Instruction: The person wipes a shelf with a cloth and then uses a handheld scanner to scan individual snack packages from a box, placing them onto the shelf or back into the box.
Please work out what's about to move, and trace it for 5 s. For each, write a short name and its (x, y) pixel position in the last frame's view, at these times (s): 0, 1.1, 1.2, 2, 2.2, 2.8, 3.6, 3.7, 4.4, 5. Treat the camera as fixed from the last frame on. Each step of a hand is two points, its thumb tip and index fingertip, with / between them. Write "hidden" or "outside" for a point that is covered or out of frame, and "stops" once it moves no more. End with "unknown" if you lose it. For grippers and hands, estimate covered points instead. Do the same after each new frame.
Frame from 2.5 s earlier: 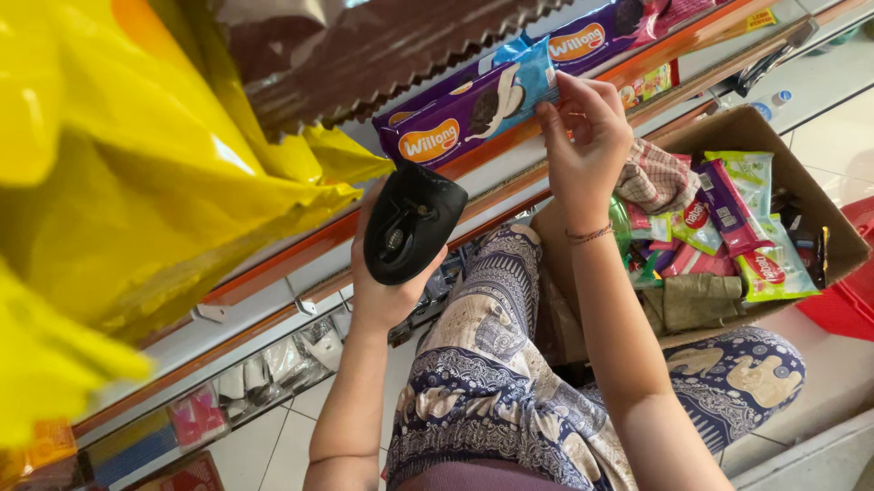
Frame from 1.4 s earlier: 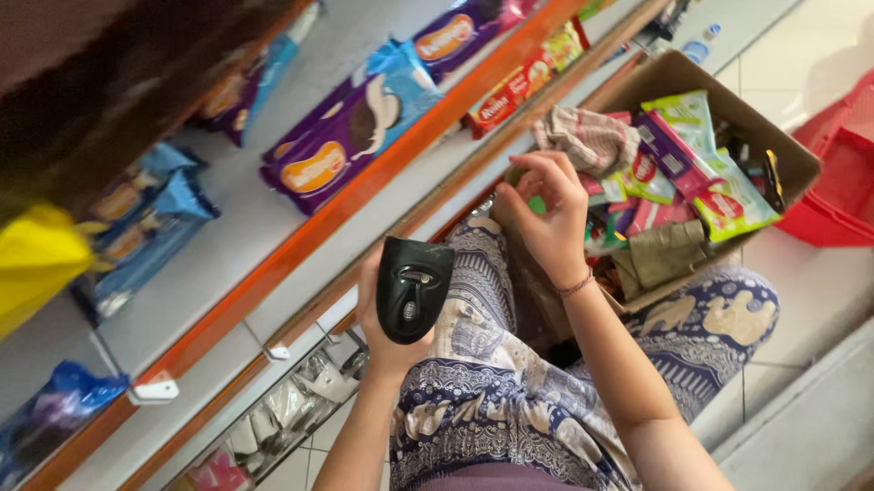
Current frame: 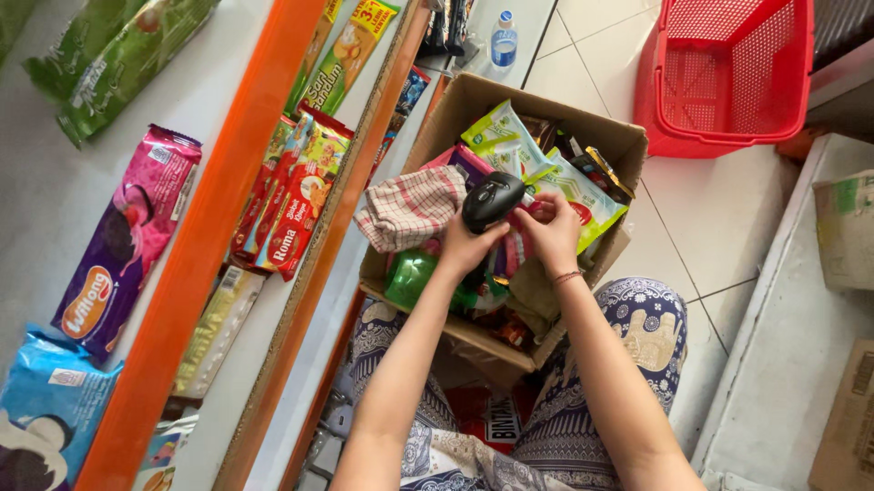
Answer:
black handheld barcode scanner: (492, 200) (443, 323) (442, 337) outside outside outside outside outside outside (181, 477)
pink and purple Willong cookie pack: (478, 169) (530, 257) (530, 275) (463, 471) (451, 473) (362, 483) (360, 468) (344, 442) (184, 268) hidden
left hand: (506, 227)/(496, 210) (468, 344)/(458, 330) (467, 360)/(458, 345) outside/(440, 477) outside/(423, 464) outside/(306, 483) outside outside outside/(47, 473) (217, 476)/(194, 472)
right hand: (519, 212)/(535, 198) (588, 260)/(577, 244) (588, 278)/(577, 261) outside/(490, 460) outside outside/(404, 475) (374, 464)/(366, 434) (370, 430)/(371, 393) (239, 269)/(247, 253) (253, 239)/(254, 181)

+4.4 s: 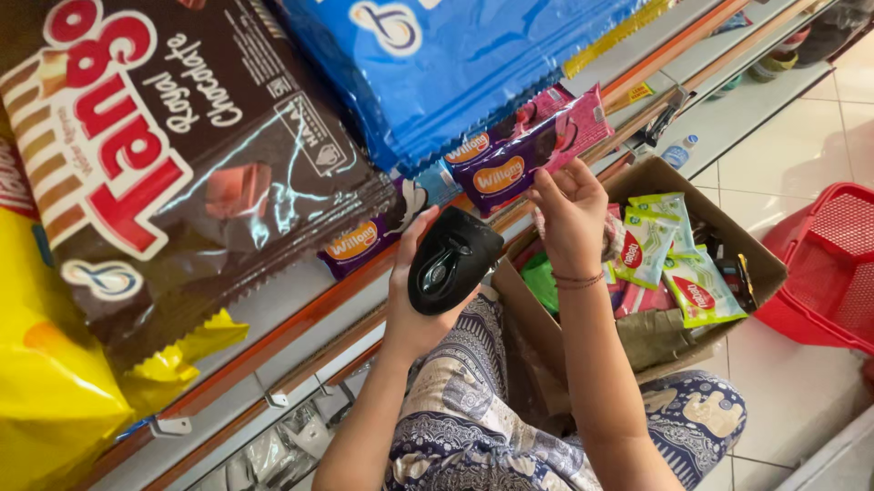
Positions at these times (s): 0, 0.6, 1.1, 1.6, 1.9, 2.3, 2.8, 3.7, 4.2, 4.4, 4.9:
black handheld barcode scanner: (452, 259) (450, 267) (451, 266) (448, 261) (483, 283) (596, 268) (627, 267) (622, 270) (609, 235) (616, 251) (587, 277)
pink and purple Willong cookie pack: (530, 151) hidden hidden (516, 138) (491, 126) stops
orange-brown Willong cookie pack: hidden hidden hidden hidden hidden (592, 361) (592, 361) (592, 361) (592, 361) (593, 356) (596, 340)
olive green cloth: (653, 337) (653, 337) (653, 337) (653, 337) (653, 337) (653, 337) (653, 337) (661, 294) (669, 272) (656, 279) (656, 279)
left hand: (479, 283)/(430, 207) (473, 279)/(459, 268) (470, 279)/(461, 271) (472, 277)/(464, 243) (507, 297)/(500, 268) (608, 292)/(604, 281) (636, 287)/(630, 283) (629, 298)/(625, 282) (620, 260)/(621, 241) (626, 275)/(625, 263) (599, 305)/(597, 291)
right hand: (541, 172)/(547, 167) (538, 164)/(566, 132) (514, 178)/(538, 183) (485, 168)/(513, 134) (536, 241)/(558, 208) (642, 274)/(668, 257) (632, 303)/(647, 303) (664, 303)/(673, 291) (626, 318)/(628, 308) (599, 356)/(601, 357) (613, 343)/(615, 336)

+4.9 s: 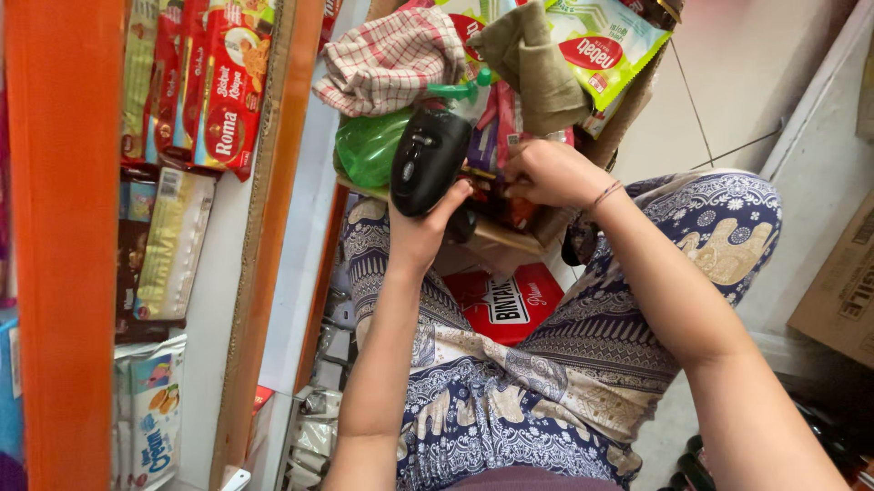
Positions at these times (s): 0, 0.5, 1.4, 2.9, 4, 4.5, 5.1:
black handheld barcode scanner: (430, 161) (464, 280) (406, 401) outside outside outside outside
orange-brown Willong cookie pack: (503, 202) (457, 222) (443, 305) (353, 429) outside outside outside
left hand: (464, 191)/(455, 167) (487, 316)/(444, 231) (430, 429)/(393, 378) outside/(309, 452) outside outside outside
right hand: (521, 196)/(520, 186) (467, 211)/(496, 212) (472, 348)/(477, 296) (405, 396)/(390, 356) outside/(243, 456) outside outside

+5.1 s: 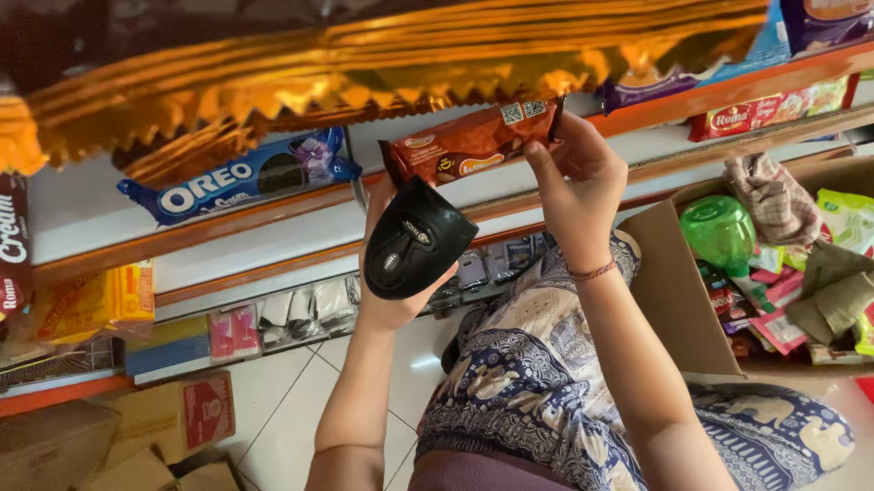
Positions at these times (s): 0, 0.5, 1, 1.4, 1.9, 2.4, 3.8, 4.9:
black handheld barcode scanner: (417, 239) (415, 214) (431, 245) (524, 263) (703, 251) (774, 288) (744, 281) (796, 264)
orange-brown Willong cookie pack: (471, 143) (458, 136) (455, 133) (448, 123) stops
orange-brown Willong cookie pack: (741, 342) (741, 342) (741, 342) (741, 342) (741, 342) (741, 342) hidden (870, 313)
left hand: (460, 261)/(407, 179) (457, 233)/(387, 152) (455, 245)/(440, 221) (539, 271)/(539, 242) (713, 276)/(713, 255) (770, 314)/(765, 288) (745, 301)/(741, 299) (809, 307)/(815, 265)
right hand: (530, 147)/(545, 112) (517, 124)/(539, 103) (516, 130)/(544, 98) (599, 203)/(623, 174) (813, 268)/(845, 256) (735, 313)/(749, 321) (687, 342)/(680, 346) (839, 342)/(832, 295)

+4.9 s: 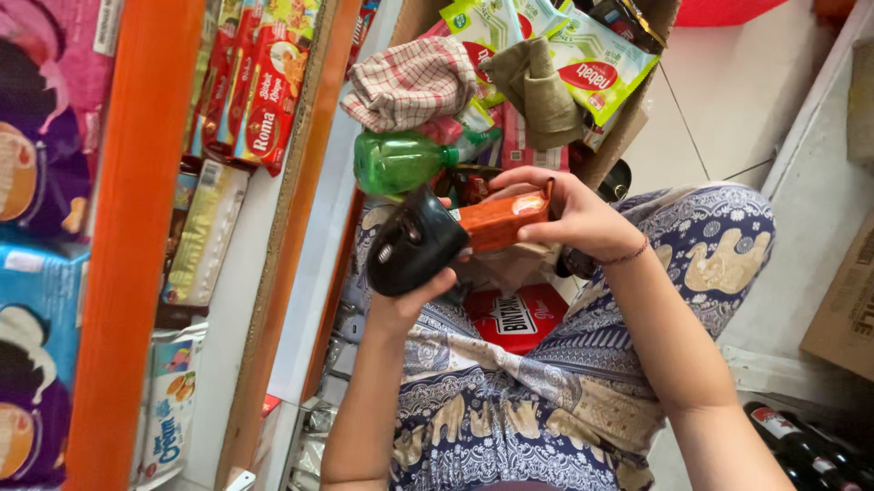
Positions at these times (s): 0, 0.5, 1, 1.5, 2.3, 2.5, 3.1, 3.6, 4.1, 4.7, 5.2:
black handheld barcode scanner: (415, 243) (467, 376) (449, 422) (448, 482) outside outside outside outside outside outside (361, 382)
orange-brown Willong cookie pack: (503, 218) (559, 295) (527, 333) (455, 359) outside outside outside hidden hidden outside outside
left hand: (457, 277)/(437, 207) (480, 400)/(470, 376) (454, 442)/(448, 420) outside/(454, 475) outside outside outside outside outside outside (379, 393)/(346, 372)
right hand: (524, 242)/(494, 182) (594, 319)/(574, 277) (565, 349)/(546, 309) (491, 375)/(481, 324) (345, 453)/(328, 393) outside/(248, 436) outside (148, 458)/(129, 462) outside outside (409, 291)/(395, 263)

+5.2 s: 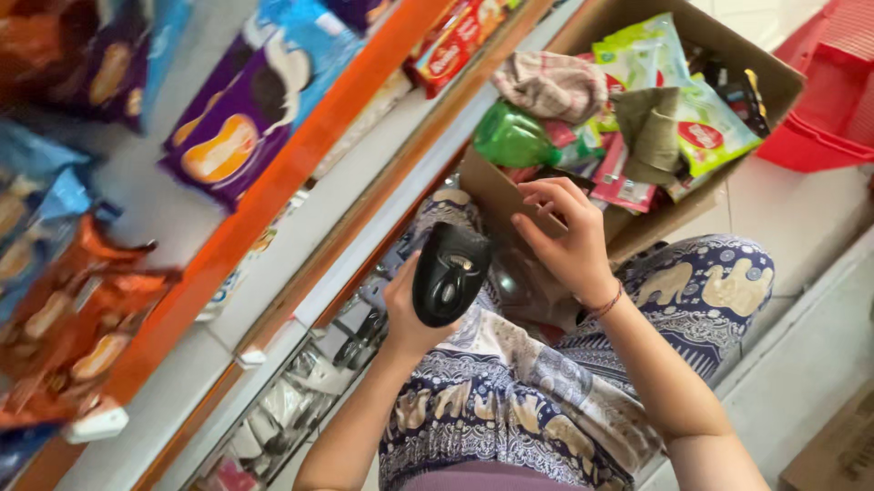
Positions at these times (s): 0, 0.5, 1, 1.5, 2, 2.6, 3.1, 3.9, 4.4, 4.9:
black handheld barcode scanner: (451, 274) (625, 138) (641, 114) (677, 61) (709, 43) (729, 45) (686, 65) (619, 55) (604, 64) (678, 131)
olive green cloth: (650, 132) (650, 132) (678, 114) (775, 74) stops
green Nabati wafer pack: (710, 130) (710, 130) (710, 130) (703, 126) (648, 138) (647, 126) (605, 140) stops
dark brown Nabati wafer pack: hidden hidden hidden hidden (709, 129) (709, 129) (713, 102) (717, 104) (717, 104) hidden
yellow snack pack: hidden hidden hidden hidden (738, 144) (738, 144) (723, 134) (699, 119) (642, 154) (629, 174)
left hand: (458, 291)/(445, 259) (617, 162)/(619, 137) (644, 134)/(635, 118) (676, 91)/(670, 81) (714, 70)/(704, 70) (730, 74)/(720, 76) (680, 97)/(676, 90) (627, 88)/(620, 73) (612, 100)/(611, 82) (669, 150)/(661, 139)
right hand: (518, 218)/(523, 186) (617, 183)/(624, 171) (640, 151)/(663, 110) (682, 156)/(746, 109) (641, 164)/(660, 181) (650, 155)/(654, 143) (667, 146)/(709, 124) (651, 155)/(697, 111) (627, 181)/(634, 170) (594, 213)/(618, 199)

